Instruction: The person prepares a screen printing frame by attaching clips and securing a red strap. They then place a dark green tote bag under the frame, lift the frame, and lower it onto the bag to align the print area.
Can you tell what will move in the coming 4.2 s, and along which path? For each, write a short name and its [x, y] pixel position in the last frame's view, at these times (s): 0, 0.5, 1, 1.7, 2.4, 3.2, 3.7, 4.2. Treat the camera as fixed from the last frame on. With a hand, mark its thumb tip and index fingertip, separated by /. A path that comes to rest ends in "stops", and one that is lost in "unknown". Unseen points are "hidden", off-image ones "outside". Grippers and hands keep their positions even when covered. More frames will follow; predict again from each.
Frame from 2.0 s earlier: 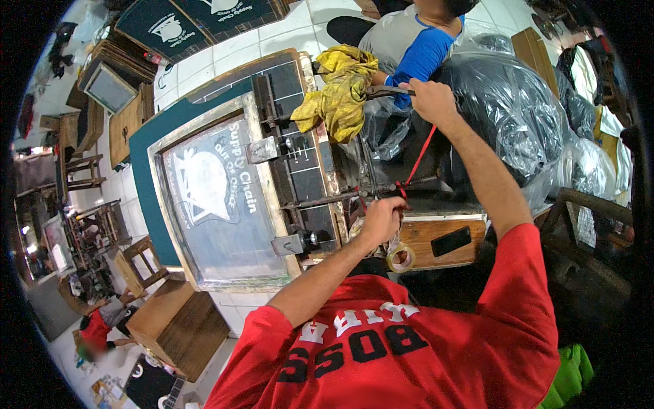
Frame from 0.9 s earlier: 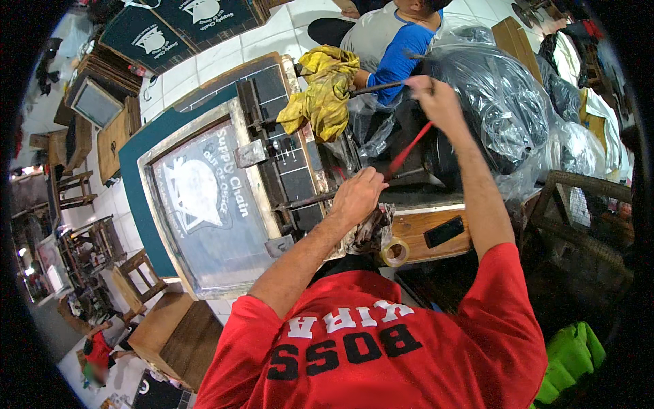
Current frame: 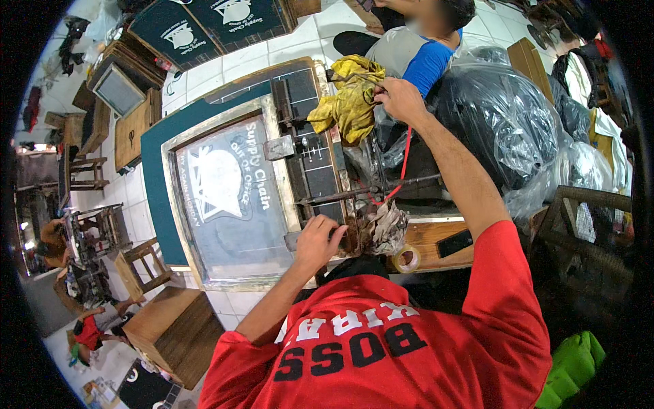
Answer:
wooden screen printing frame: [229, 192] [233, 198] [235, 206] [255, 197] [251, 196] [240, 202] [237, 204] [236, 205]
metal wrench: [378, 91] [412, 130] [421, 118] hidden hidden hidden hidden hidden
red strap: [405, 164] [408, 172] [410, 182] [394, 193] stops
left hand: [344, 229]/[335, 228] [267, 263]/[266, 266] [209, 296]/[205, 295] [138, 259]/[123, 251] [129, 185]/[128, 171] [195, 145]/[200, 125] [189, 145]/[194, 131] [188, 145]/[192, 132]
right hand: [377, 99]/[380, 90] [417, 132]/[417, 129] [419, 124]/[426, 118] [324, 271]/[341, 265] [242, 280]/[254, 284] [236, 277]/[248, 288] [236, 279]/[247, 289] [231, 279]/[242, 289]

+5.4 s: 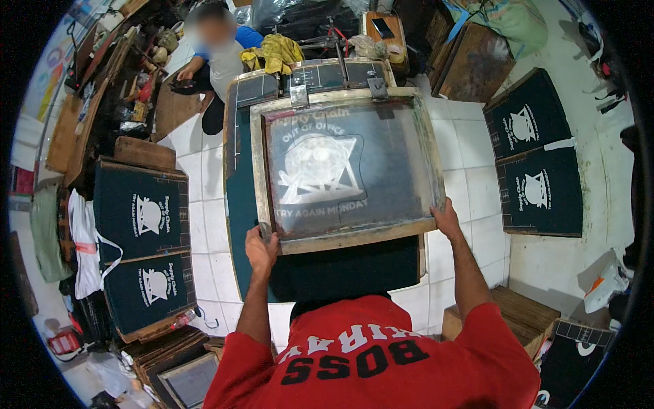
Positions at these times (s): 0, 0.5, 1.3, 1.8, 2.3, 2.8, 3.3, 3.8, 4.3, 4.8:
red strap: [338, 36] [338, 36] [338, 36] [338, 36] [338, 36] [338, 36] [340, 42] [341, 4] outside [345, 1]
left hand: [273, 233]/[260, 226] [270, 236]/[257, 229] [266, 241]/[246, 234] [348, 219]/[341, 209] [381, 173]/[364, 161] [382, 104]/[365, 92] [373, 81]/[358, 77] [357, 62]/[342, 64] [359, 67]/[352, 72] [354, 60]/[352, 68]
right hand: [432, 206]/[441, 196] [430, 211]/[439, 202] [441, 209]/[453, 201] [484, 263]/[479, 260] [501, 187]/[498, 190] [436, 77]/[434, 81] [337, 49]/[339, 52] outside outside outside

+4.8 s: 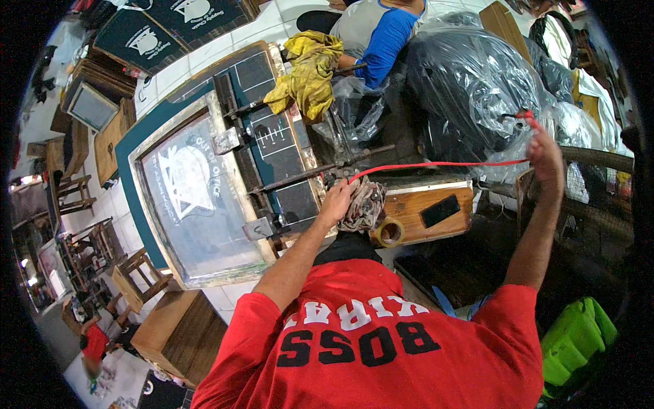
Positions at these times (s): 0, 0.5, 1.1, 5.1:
metal wrench: [513, 117] [379, 153] hidden hidden
red strap: [439, 165] [388, 178] [358, 180] hidden
left hand: [350, 185]/[346, 181] [358, 180]/[348, 184] [362, 181]/[355, 176] [346, 176]/[355, 168]
right hand: [536, 129]/[528, 120] [404, 156]/[398, 153] [370, 184]/[367, 181] unknown

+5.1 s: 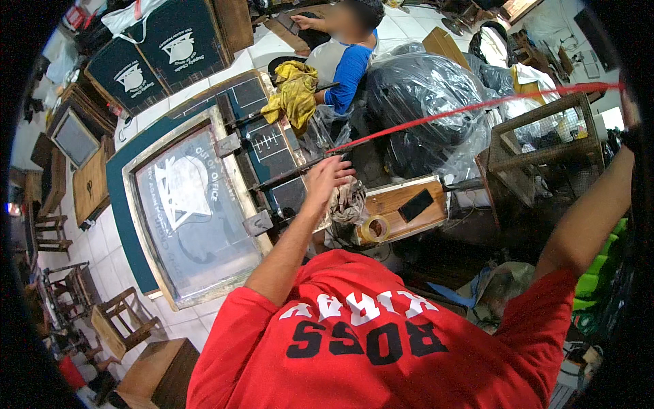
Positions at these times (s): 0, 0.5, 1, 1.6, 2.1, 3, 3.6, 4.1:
metal wrench: hidden [499, 254] [382, 176] [378, 149] [364, 145] [331, 169] [365, 159] [362, 154]
red strap: hidden [410, 248] [356, 207] [348, 193] [360, 188] [319, 174] [351, 185] [348, 189]
left hand: [335, 159]/[341, 156] [339, 195]/[346, 191] [323, 177]/[327, 168] [336, 145]/[340, 145] [340, 144]/[340, 147] [339, 142]/[337, 141] [343, 147]/[344, 141] [342, 141]/[340, 144]

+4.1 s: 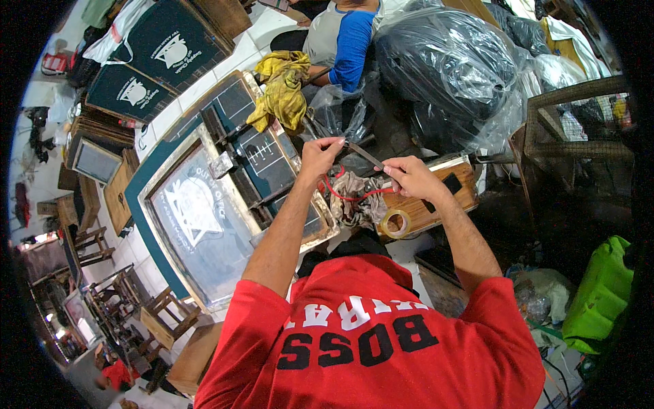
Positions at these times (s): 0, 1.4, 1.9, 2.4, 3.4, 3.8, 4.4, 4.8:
metal wrench: [366, 155] [338, 175] [360, 166] [370, 154] [360, 167] [346, 173] [345, 181] [343, 184]
red strap: [353, 198] [326, 182] [352, 208] [358, 206] [343, 199] [327, 188] [324, 223] [325, 228]
left hand: [343, 140]/[342, 141] [344, 139]/[343, 143] [341, 139]/[340, 142] [344, 141]/[343, 142] [345, 140]/[344, 143] [347, 147]/[343, 146] [351, 170]/[347, 145] [352, 167]/[354, 158]
right hand: [387, 168]/[378, 169] [330, 190]/[326, 192] [375, 179]/[367, 188] [389, 161]/[384, 170] [370, 181]/[365, 189] [336, 191]/[338, 198] [328, 197]/[336, 199] [325, 196]/[334, 202]

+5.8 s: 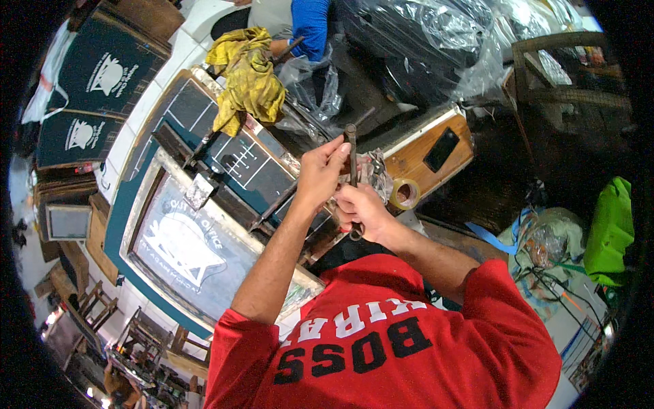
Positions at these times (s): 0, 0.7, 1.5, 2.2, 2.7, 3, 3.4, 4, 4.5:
metal wrench: [354, 174] [295, 61] [260, 93] [252, 70] [250, 53] [302, 47] [315, 53] [289, 54] [290, 49]
red strap: [326, 151] [350, 136] [318, 157] [312, 137] [274, 131] [290, 101] [331, 108] [327, 95] [324, 87]
left hand: [344, 145]/[349, 141] [276, 70]/[260, 59] [288, 198]/[286, 194] [288, 195]/[282, 183] [259, 151]/[262, 152] [256, 100]/[242, 99] [271, 57]/[264, 55] [260, 64]/[262, 61] [260, 62]/[263, 61]
right hand: [343, 181]/[354, 198] [315, 66]/[317, 67] [248, 118]/[244, 118] [277, 67]/[263, 56] [268, 59]/[275, 49] [315, 52]/[309, 51] [337, 62]/[333, 57] [315, 48]/[310, 48] [312, 42]/[309, 43]

